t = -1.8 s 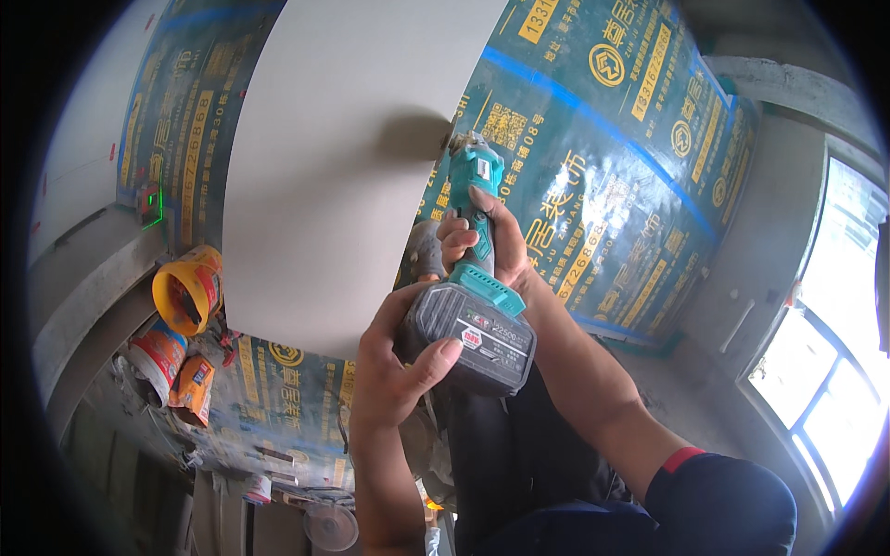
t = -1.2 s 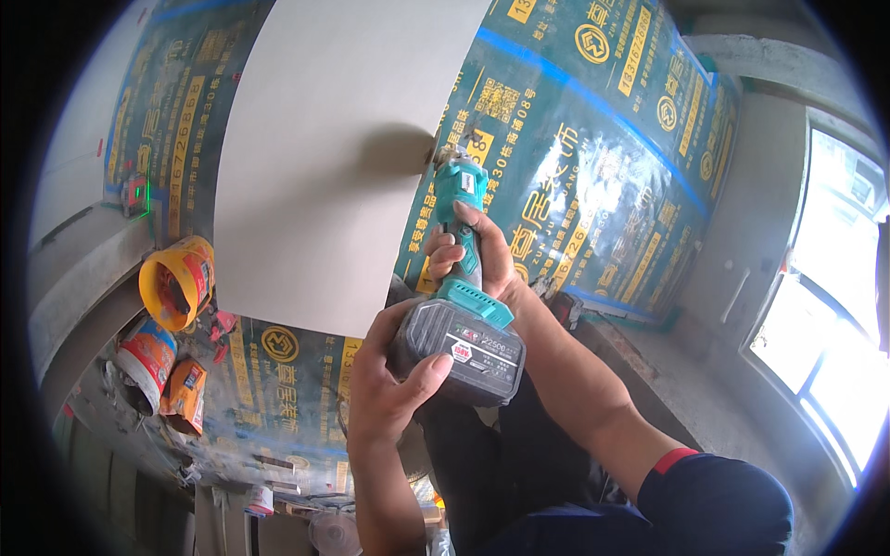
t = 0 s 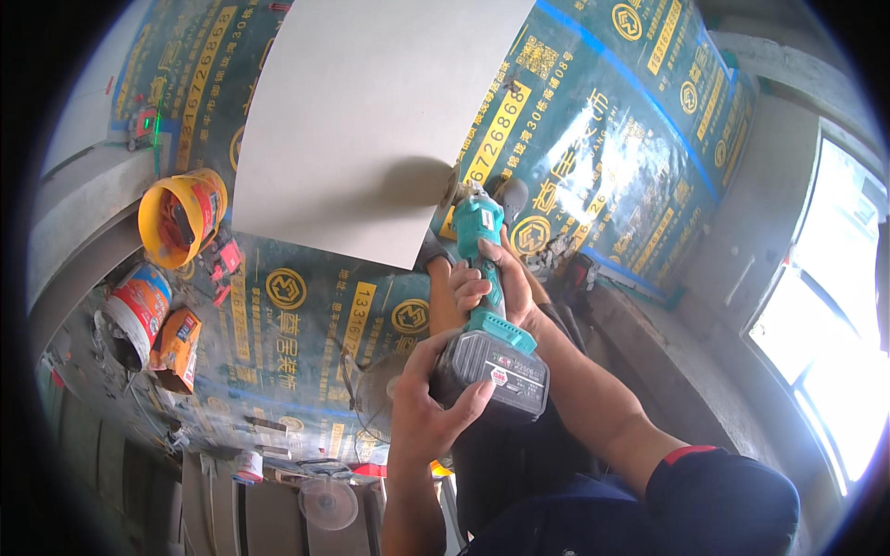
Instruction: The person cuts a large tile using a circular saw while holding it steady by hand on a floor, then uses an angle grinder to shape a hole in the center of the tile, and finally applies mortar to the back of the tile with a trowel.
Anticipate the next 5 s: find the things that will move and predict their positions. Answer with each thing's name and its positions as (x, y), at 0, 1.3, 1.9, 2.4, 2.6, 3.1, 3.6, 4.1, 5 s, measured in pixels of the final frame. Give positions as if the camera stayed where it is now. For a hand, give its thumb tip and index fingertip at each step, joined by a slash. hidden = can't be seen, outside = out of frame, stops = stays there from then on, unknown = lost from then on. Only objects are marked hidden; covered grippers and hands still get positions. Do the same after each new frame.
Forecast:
teal cordless angle grinder: (484, 285) (452, 352) (452, 361) (453, 359) (452, 360) (462, 356) (574, 315) (589, 248) (566, 228)
left hand: (487, 383)/(461, 337) (473, 434)/(446, 397) (473, 439)/(446, 403) (471, 436)/(447, 402) (474, 437)/(446, 403) (469, 437)/(443, 404) (509, 422)/(492, 379) (392, 282)/(376, 286) (409, 161)/(408, 138)
right hand: (490, 240)/(474, 265) (466, 306)/(453, 326) (465, 314)/(452, 337) (465, 313)/(452, 334) (465, 315)/(452, 336) (460, 316)/(449, 339) (530, 305)/(492, 308) (557, 253)/(554, 246) (531, 232)/(539, 230)

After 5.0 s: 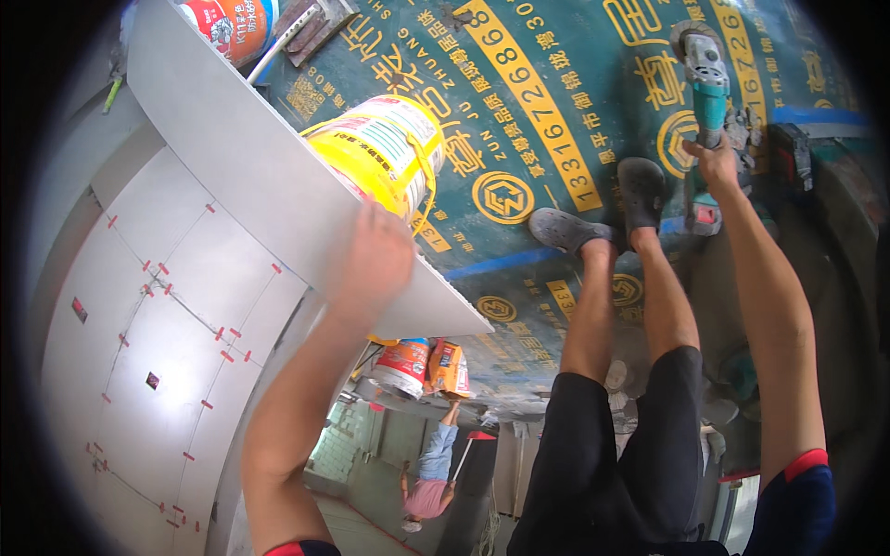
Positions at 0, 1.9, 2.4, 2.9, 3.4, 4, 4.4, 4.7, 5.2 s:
teal cordless angle grinder: (711, 122) (695, 102) (709, 120) stops
large light grey rectangular tile: (243, 174) (243, 174) (243, 174) (243, 174) (243, 174) (243, 174) (241, 69) (243, 64) (151, 113)
left hand: (409, 253)/(399, 229) (500, 368)/(501, 360) (483, 371)/(480, 359) (467, 420)/(469, 416) (395, 374)/(401, 368) (240, 216)/(254, 209) (250, 152)/(275, 159) (254, 143)/(291, 150) (231, 143)/(271, 137)
right hand: (686, 141)/(699, 127) (673, 196)/(684, 182) (499, 253)/(537, 219) (435, 257)/(481, 222) (387, 211)/(449, 193) (397, 172)/(444, 135) (380, 143)/(440, 137) (369, 158)/(435, 157) (219, 364)/(217, 377)

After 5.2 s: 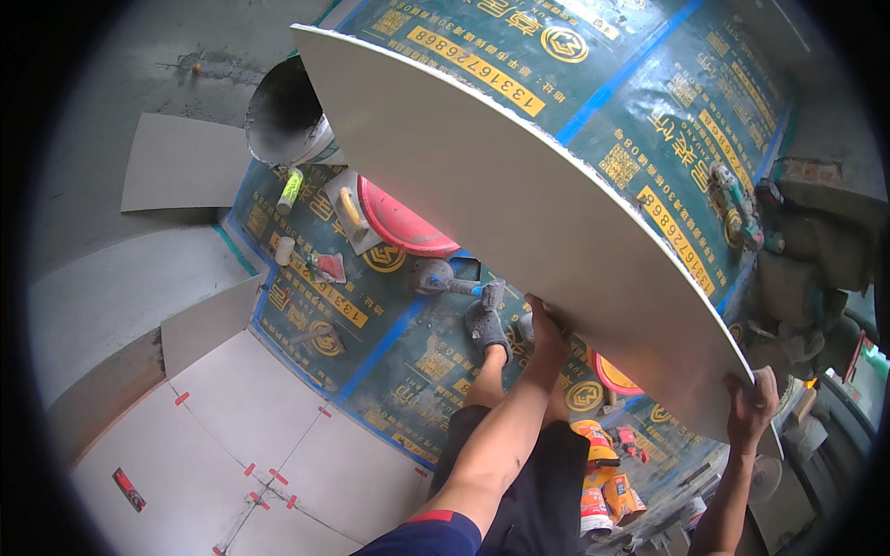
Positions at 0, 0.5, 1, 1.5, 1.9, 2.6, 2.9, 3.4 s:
large light grey rectangular tile: (535, 215) (545, 259) (609, 363) (522, 350) (526, 319) (530, 268) (534, 236) (534, 236)
left hand: (525, 293)/(552, 291) (546, 275)/(569, 261) (459, 353)/(503, 311) (413, 386)/(430, 379) (427, 363)/(443, 354) (470, 304)/(474, 316) (432, 346)/(436, 358) (333, 407)/(335, 414)
right hand: (737, 380)/(746, 382) (704, 411)/(721, 403) (631, 466)/(654, 440) (682, 456)/(667, 466) (693, 444)/(674, 450) (679, 407)/(666, 416) (676, 397)/(678, 399) (474, 278)/(492, 267)

